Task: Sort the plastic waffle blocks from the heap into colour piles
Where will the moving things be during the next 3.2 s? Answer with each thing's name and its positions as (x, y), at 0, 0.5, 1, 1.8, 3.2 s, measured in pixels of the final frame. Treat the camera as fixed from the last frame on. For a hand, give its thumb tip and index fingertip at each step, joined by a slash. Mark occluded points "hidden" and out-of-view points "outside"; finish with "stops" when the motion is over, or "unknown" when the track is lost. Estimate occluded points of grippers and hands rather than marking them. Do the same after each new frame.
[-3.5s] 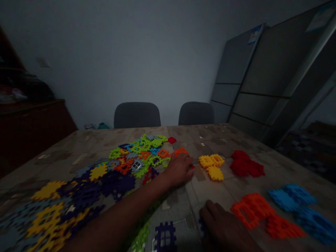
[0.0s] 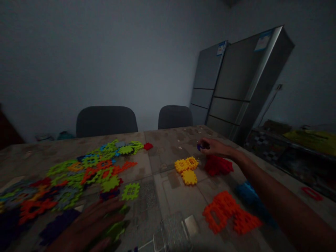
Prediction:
purple square frame block: (201, 147) (174, 150) stops
solid purple waffle block: (59, 224) (59, 224) (59, 224) (59, 224) outside
right hand: (201, 151)/(199, 148) (172, 154)/(171, 150) (175, 170)/(170, 171) outside outside

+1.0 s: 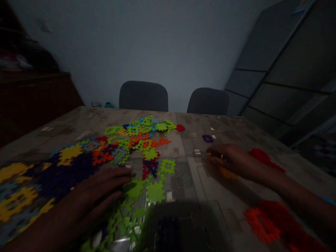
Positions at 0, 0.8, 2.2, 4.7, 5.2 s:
purple four-pane window block: (169, 234) hidden hidden (183, 227) hidden
solid purple waffle block: (118, 176) (118, 176) (83, 162) hidden hidden
purple block with rounded opening: hidden hidden (82, 214) (119, 212) (127, 216)
left hand: (117, 196)/(131, 184) (92, 171)/(102, 161) (92, 169)/(94, 143) (105, 226)/(119, 187) (112, 235)/(129, 186)
right hand: (214, 159)/(207, 158) (180, 229)/(170, 223) (179, 226)/(179, 228) (188, 224)/(181, 215) (181, 227)/(164, 203)

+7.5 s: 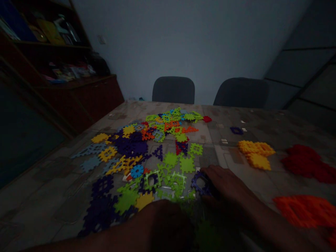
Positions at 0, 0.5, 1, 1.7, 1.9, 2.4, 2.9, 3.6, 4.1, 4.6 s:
purple block with rounded opening: (201, 183) (203, 181) (190, 189) (197, 184) (198, 184) (183, 196) (177, 203) (178, 200) (182, 197) (180, 200)
purple block with rounded opening: hidden hidden (176, 197) (179, 194) (180, 202) (182, 199) (176, 206) (178, 203) (181, 199) hidden
left hand: (188, 247)/(185, 242) (182, 222)/(191, 207) (138, 168)/(147, 165) (167, 209)/(181, 186) (167, 206)/(187, 188) (165, 190)/(172, 173) (150, 162)/(157, 150) (155, 174)/(161, 169) (156, 180)/(163, 174) (133, 162)/(142, 161)
right hand: (209, 195)/(199, 173) (207, 189)/(200, 173) (194, 199)/(187, 181) (204, 196)/(195, 178) (205, 197)/(196, 179) (196, 203)/(183, 186) (193, 205)/(172, 194) (187, 209)/(176, 198) (185, 207)/(180, 183) (189, 213)/(175, 187)

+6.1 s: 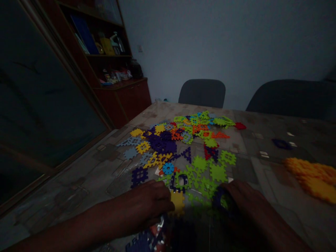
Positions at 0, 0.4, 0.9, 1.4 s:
purple block with rounded opening: (223, 200) (227, 196) (211, 202) (198, 204)
purple block with arched opening: (158, 223) (198, 206) (201, 211) (195, 211)
left hand: (162, 218)/(171, 218) (187, 198)/(190, 205) (182, 181)/(190, 188) (181, 183)/(190, 188)
right hand: (233, 213)/(218, 190) (234, 208)/(221, 184) (215, 220)/(208, 197) (198, 223)/(196, 198)

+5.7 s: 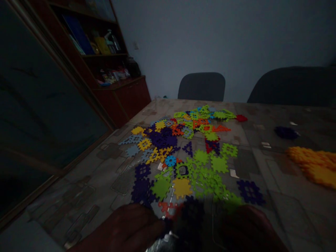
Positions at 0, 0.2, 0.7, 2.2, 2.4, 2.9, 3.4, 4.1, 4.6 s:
solid purple waffle block: (164, 228) (165, 213) hidden hidden hidden hidden hidden (166, 207) (166, 207)
left hand: (149, 232)/(166, 225) (153, 208)/(167, 198) (184, 215)/(200, 207) (182, 232)/(196, 212) (176, 219)/(190, 208) (193, 208)/(210, 200) (184, 193)/(199, 190) (177, 171)/(183, 165) (146, 164)/(150, 162)

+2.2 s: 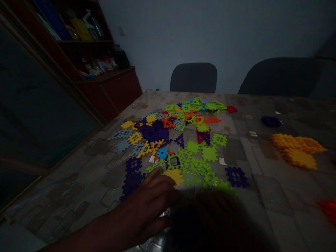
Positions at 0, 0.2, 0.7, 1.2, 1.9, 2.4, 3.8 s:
purple four-pane window block: hidden hidden hidden hidden (132, 201) (132, 201) (138, 192)
left hand: (172, 218)/(185, 199) (167, 207)/(180, 196) (183, 196)/(199, 187) (175, 183)/(189, 179) (167, 162)/(173, 156) (135, 158)/(140, 156) (136, 188)/(144, 188)
right hand: (195, 226)/(193, 206) (187, 221)/(181, 206) (209, 215)/(208, 200) (196, 214)/(202, 197) (233, 177)/(239, 164) (235, 178)/(236, 165) (202, 210)/(196, 192)

